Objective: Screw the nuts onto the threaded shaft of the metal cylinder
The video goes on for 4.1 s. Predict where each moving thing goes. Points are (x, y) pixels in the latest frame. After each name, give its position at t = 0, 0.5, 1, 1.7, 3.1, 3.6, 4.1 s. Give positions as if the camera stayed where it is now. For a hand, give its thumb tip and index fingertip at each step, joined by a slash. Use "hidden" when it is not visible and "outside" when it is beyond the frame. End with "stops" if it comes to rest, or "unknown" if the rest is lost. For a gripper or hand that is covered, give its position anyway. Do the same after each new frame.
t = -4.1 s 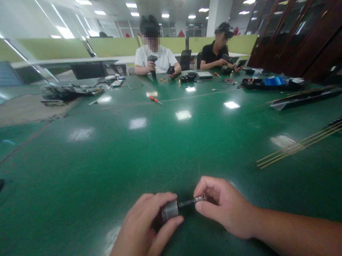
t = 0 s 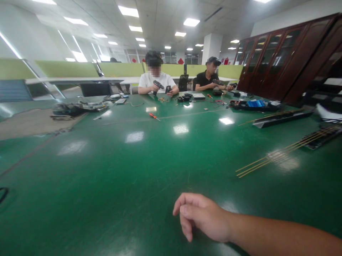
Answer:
right hand: (179, 210)/(175, 215) (177, 216)/(175, 221) (180, 215)/(177, 203) (185, 195)/(179, 182) (170, 227)/(168, 209) (169, 225)/(164, 212) (167, 228)/(163, 218)

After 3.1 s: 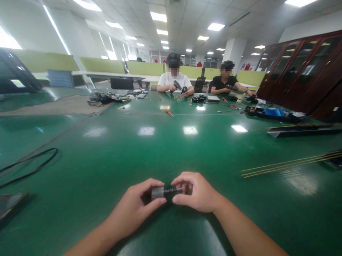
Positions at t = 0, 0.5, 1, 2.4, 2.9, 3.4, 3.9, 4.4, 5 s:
right hand: (173, 201)/(172, 187) (172, 199)/(169, 189) (170, 201)/(167, 193) (172, 198)/(171, 197) (174, 196)/(173, 197) (176, 193)/(175, 192) (178, 190)/(178, 191) stops

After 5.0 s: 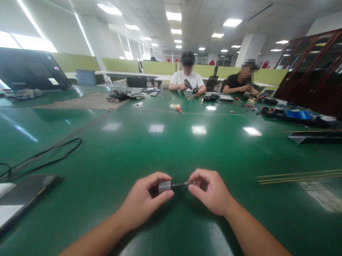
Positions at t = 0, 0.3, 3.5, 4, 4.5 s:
metal cylinder with threaded shaft: (169, 186) (169, 186) hidden hidden (160, 196)
right hand: (190, 187)/(190, 187) (191, 187)/(191, 187) (173, 238)/(166, 213) (173, 241)/(166, 213) (193, 190)/(184, 180)

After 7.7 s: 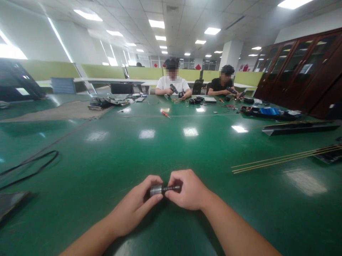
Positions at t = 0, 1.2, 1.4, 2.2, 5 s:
left hand: (160, 194)/(163, 187) (158, 193)/(161, 185) (158, 192)/(161, 184) (157, 189)/(159, 183) (158, 243)/(173, 242)
right hand: (168, 195)/(172, 193) (170, 193)/(174, 191) (171, 192)/(175, 191) (172, 189)/(176, 188) outside/(159, 240)

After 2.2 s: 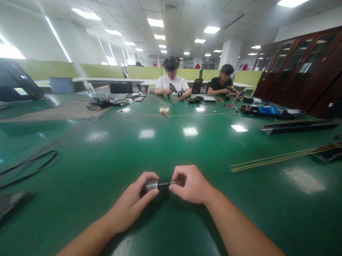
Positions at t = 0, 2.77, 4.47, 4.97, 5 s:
left hand: (156, 188)/(158, 182) (156, 241)/(171, 240) unknown
right hand: (171, 188)/(175, 187) outside/(158, 238) (161, 215)/(156, 194) (169, 196)/(163, 183) (168, 196)/(163, 184)

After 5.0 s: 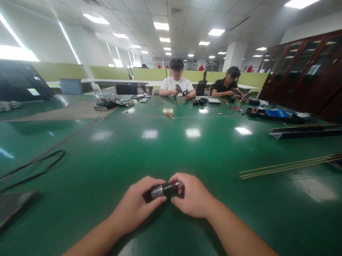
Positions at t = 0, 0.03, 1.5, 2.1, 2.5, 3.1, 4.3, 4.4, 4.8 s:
right hand: (175, 201)/(169, 187) (174, 201)/(169, 188) (172, 196)/(169, 196) (172, 196)/(170, 196) (173, 197)/(172, 197) (172, 197)/(173, 198) (175, 194)/(175, 195) stops

